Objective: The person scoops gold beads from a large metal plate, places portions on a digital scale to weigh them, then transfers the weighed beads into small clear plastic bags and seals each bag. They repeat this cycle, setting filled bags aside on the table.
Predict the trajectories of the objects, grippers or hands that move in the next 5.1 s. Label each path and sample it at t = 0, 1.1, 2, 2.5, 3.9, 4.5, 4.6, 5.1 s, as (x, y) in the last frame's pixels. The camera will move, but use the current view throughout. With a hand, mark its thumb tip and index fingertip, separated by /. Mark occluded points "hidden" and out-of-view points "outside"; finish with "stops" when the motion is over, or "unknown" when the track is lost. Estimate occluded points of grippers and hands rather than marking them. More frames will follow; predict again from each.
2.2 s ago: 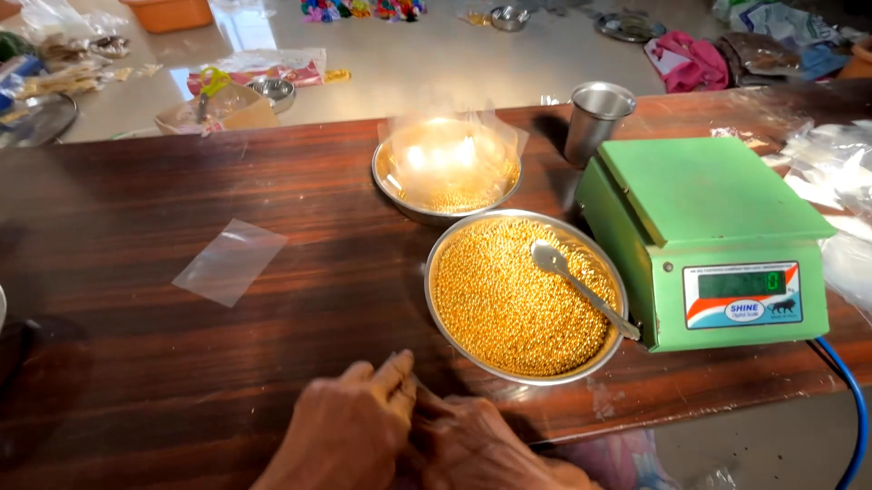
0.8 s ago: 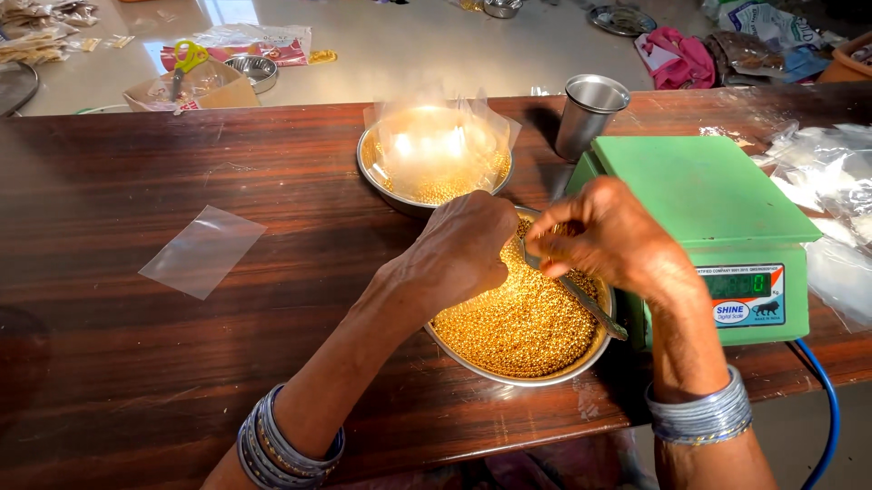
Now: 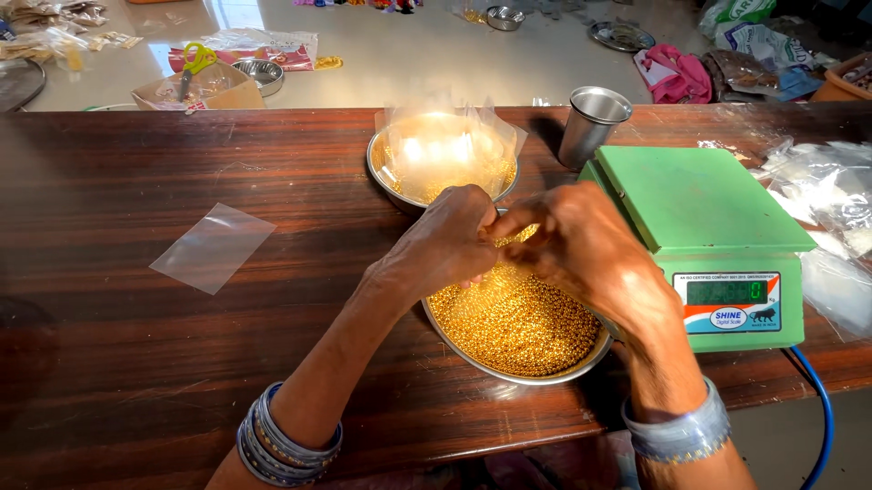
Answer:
small clear plastic bag: (488, 279) (498, 280) (512, 260) (516, 242) (537, 255) (567, 294) (573, 293) (550, 299)
left hand: (486, 253)/(479, 257) (492, 265)/(497, 242) (511, 234)/(493, 204) (519, 213)/(502, 200) (510, 203)/(529, 206) (515, 292)/(532, 271) (514, 294)/(531, 275) (493, 288)/(508, 253)
right hand: (523, 246)/(508, 237) (545, 252)/(536, 241) (533, 291)/(552, 285) (561, 253)/(553, 247) (601, 254)/(611, 242) (628, 274)/(624, 248) (631, 281)/(627, 254) (612, 303)/(608, 268)

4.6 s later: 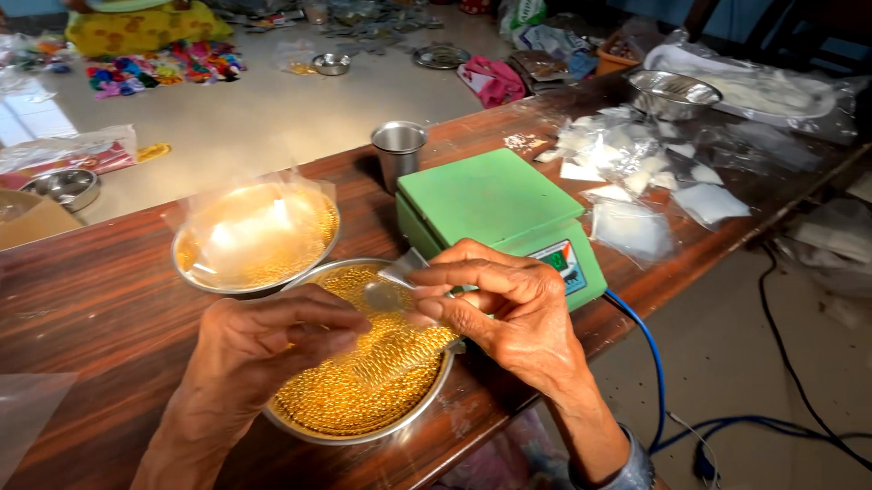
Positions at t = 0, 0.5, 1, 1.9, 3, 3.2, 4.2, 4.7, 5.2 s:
small clear plastic bag: (395, 327) (388, 336) (398, 336) (444, 265) (487, 182) (488, 185) (502, 183) stops
left hand: (343, 347)/(356, 322) (331, 345)/(340, 304) (354, 342)/(360, 308) (402, 259)/(375, 264) (437, 244)/(463, 187) (445, 237)/(464, 181) (276, 234)/(264, 178) (321, 233)/(319, 183) (358, 220)/(351, 168)
right hand: (432, 301)/(418, 279) (427, 326)/(413, 295) (432, 328)/(429, 304) (517, 249)/(518, 256) (566, 180)/(555, 164) (644, 186)/(637, 174) (820, 267)/(823, 265) (818, 270)/(817, 268) (822, 275)/(824, 271)

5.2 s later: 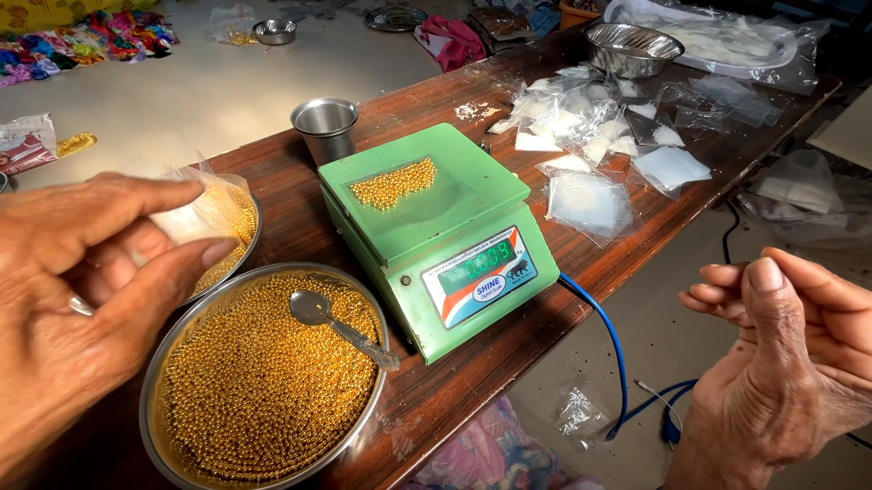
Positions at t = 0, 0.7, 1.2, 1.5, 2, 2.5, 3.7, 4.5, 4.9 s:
small clear plastic bag: (402, 195) (402, 195) (402, 195) (402, 195) (402, 195) (395, 177) (376, 188) (146, 422) (171, 434)
left hand: (221, 249)/(202, 184) (243, 236)/(220, 179) (342, 222)/(316, 208) (340, 193)/(327, 173) (394, 213)/(366, 208) (404, 255)/(399, 246) (342, 232)/(342, 217) (177, 379)/(154, 370) (188, 424)/(203, 371)
right hand: (769, 272)/(770, 266) (777, 269)/(778, 263) (378, 438)/(363, 381) (329, 472)/(293, 389) (332, 470)/(286, 419) (393, 426)/(386, 396) (447, 182)/(441, 188) (249, 350)/(235, 323) (253, 371)/(258, 350)

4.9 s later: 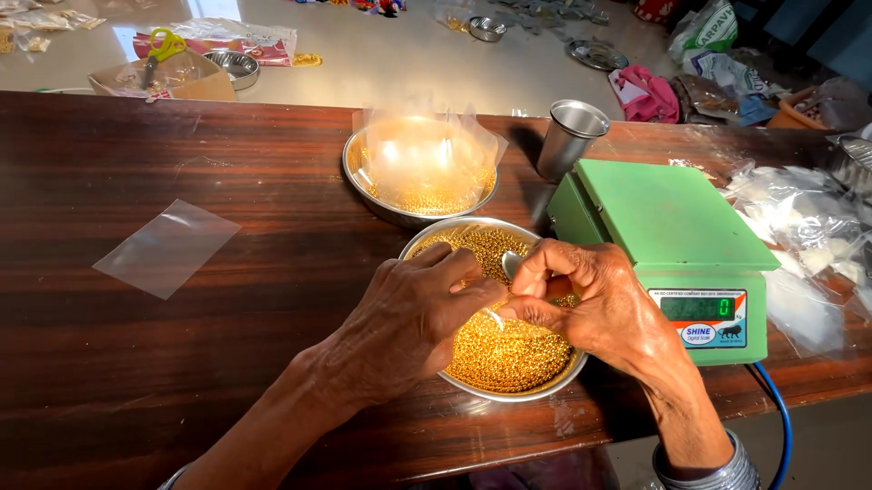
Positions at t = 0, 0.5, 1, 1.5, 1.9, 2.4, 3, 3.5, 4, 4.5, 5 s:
small clear plastic bag: (493, 324) (501, 318) (484, 315) (478, 320) (480, 301) (491, 257) (662, 201) (651, 211) stops
left hand: (459, 321)/(502, 288) (462, 327)/(494, 296) (467, 308)/(458, 314) (461, 306)/(456, 301) (459, 318)/(480, 270) (462, 220)/(467, 232) (660, 160)/(689, 134) (604, 214)/(642, 197) (598, 216)/(634, 144) (584, 200)/(595, 138) (610, 207)/(645, 181)
right hand: (507, 307)/(518, 292) (517, 285)/(524, 280) (533, 335)/(509, 306) (504, 332)/(518, 333) (528, 325)/(503, 295) (551, 323)/(556, 323) (505, 336)/(501, 325) (499, 343)/(494, 333) (508, 347)/(501, 334) (504, 348)/(499, 338) (533, 349)/(528, 328)

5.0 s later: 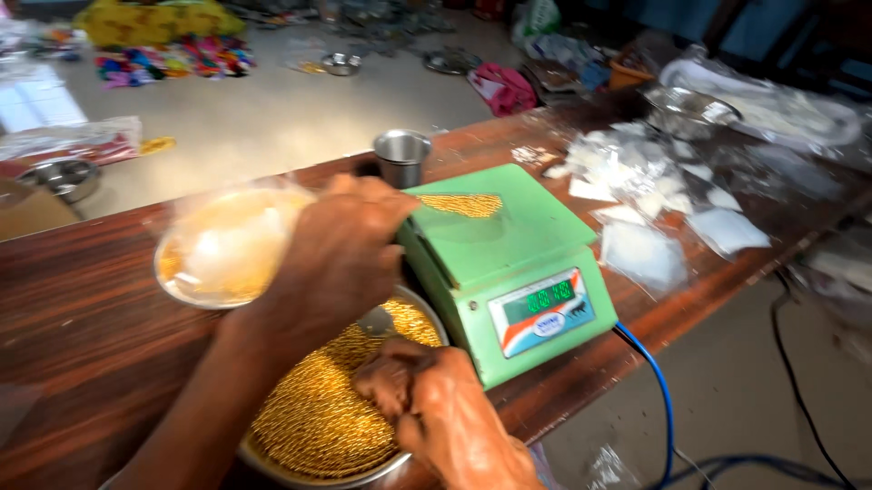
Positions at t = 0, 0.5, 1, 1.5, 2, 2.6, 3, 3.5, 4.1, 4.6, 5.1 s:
small clear plastic bag: (459, 216) (451, 213) (312, 235) (234, 203) (363, 92) (329, 193) (319, 213) hidden hidden hidden hidden
small clear plastic bag: (14, 408) (14, 408) (14, 408) (14, 408) (14, 408) (14, 408) (14, 408) (14, 408) (81, 436) (107, 418) outside
left hand: (386, 244)/(404, 211) (397, 243)/(417, 208) (274, 178)/(286, 188) (149, 122)/(170, 138) (336, 180)/(362, 173) (300, 202)/(301, 205) (284, 197)/(289, 206) (108, 291)/(104, 282) outside/(73, 466) outside outside
right hand: (375, 404)/(359, 386) (455, 389)/(454, 363) (384, 311)/(392, 239) (244, 189)/(230, 179) (371, 69)/(362, 65) (331, 176)/(330, 166) (319, 178)/(320, 155) (322, 299)/(326, 271) (372, 393)/(371, 368) (373, 419)/(354, 394) outside

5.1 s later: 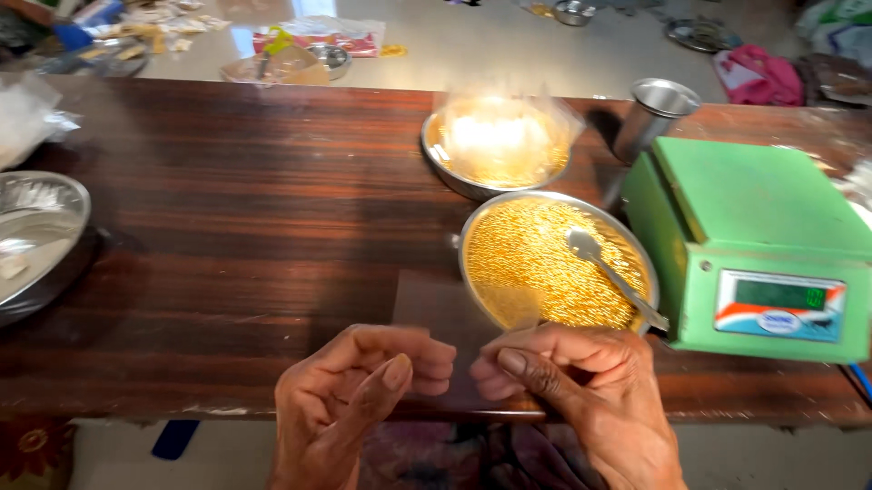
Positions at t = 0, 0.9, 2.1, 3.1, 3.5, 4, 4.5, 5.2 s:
small clear plastic bag: (463, 333) (486, 332) (451, 328) (454, 336) (454, 270) (538, 231) (539, 263) (531, 262)
left hand: (397, 361)/(417, 348) (508, 371)/(454, 380) (460, 361)/(478, 341) (440, 345)/(454, 307) (460, 303)/(472, 287) (529, 184)/(557, 166) (540, 242)/(547, 226) (529, 236)/(531, 218)
right hand: (510, 356)/(493, 357) (509, 357)/(510, 334) (510, 330)/(525, 322) (490, 393)/(459, 358) (571, 324)/(559, 291) (540, 296)/(549, 269) (584, 223)/(582, 219) (584, 233)/(571, 225)

